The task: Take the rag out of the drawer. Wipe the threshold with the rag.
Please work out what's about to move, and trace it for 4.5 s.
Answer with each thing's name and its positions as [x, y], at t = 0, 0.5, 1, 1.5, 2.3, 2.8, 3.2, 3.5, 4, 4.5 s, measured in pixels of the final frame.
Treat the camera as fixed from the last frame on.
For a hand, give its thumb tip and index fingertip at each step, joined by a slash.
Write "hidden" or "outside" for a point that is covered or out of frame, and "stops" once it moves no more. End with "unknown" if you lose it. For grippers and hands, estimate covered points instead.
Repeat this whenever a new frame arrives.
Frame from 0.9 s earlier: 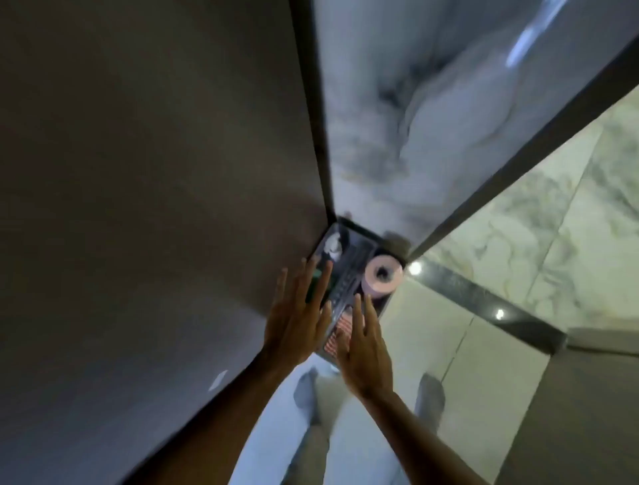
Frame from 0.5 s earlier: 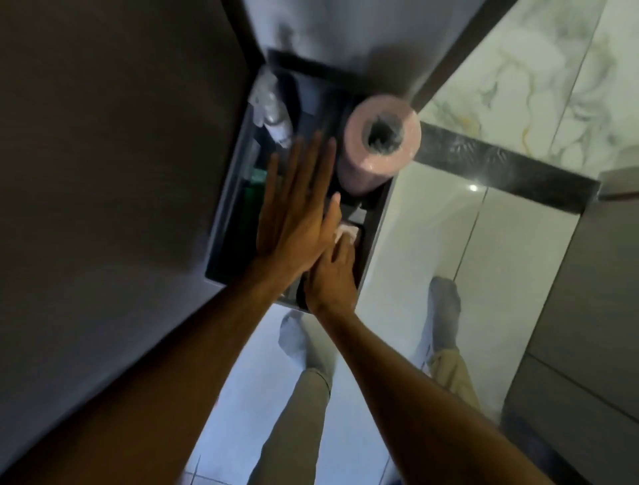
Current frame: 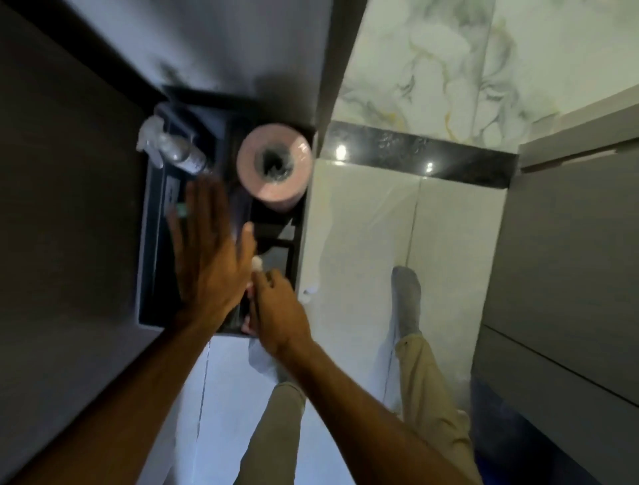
red and white striped rag: [253, 292] [483, 198] [402, 142] [339, 141] [372, 162] [414, 168] [412, 185] [411, 156] [452, 162] [460, 174]
left hand: [244, 226]/[211, 185] [447, 223]/[413, 198] [385, 180]/[364, 169] [347, 188]/[336, 172] [346, 185]/[331, 174] [346, 188]/[338, 169] [373, 194]/[371, 174] [379, 193]/[378, 171] stops
right hand: [253, 299]/[257, 288] [487, 191]/[477, 203] [402, 134]/[400, 127] [334, 145]/[341, 118] [364, 171]/[366, 148] [403, 167]/[412, 148] [406, 186]/[413, 165] [398, 160]/[409, 139] [443, 168]/[456, 150] [449, 174]/[462, 157]

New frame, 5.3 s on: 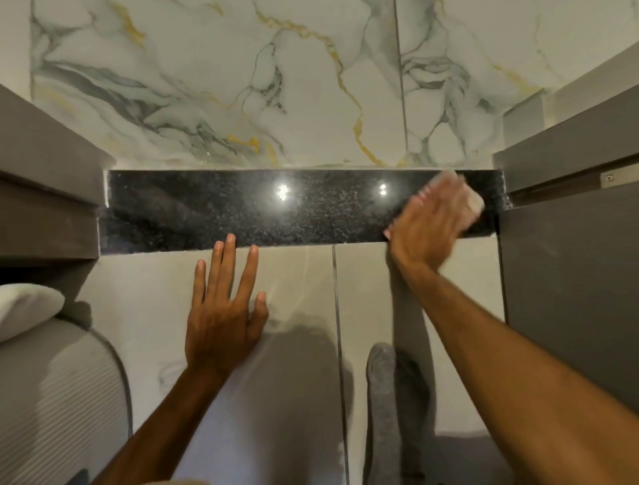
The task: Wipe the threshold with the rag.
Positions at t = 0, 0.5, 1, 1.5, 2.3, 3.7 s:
red and white striped rag: [439, 208] [381, 222] [277, 231] [236, 214] [149, 187] hidden
left hand: [255, 290]/[244, 249] [200, 291]/[169, 257] [180, 305]/[148, 273] [174, 311]/[128, 285] [172, 307]/[130, 281] unknown
right hand: [417, 198]/[456, 175] [356, 226]/[364, 183] [272, 264]/[248, 224] [218, 226]/[211, 179] [131, 220]/[128, 171] unknown

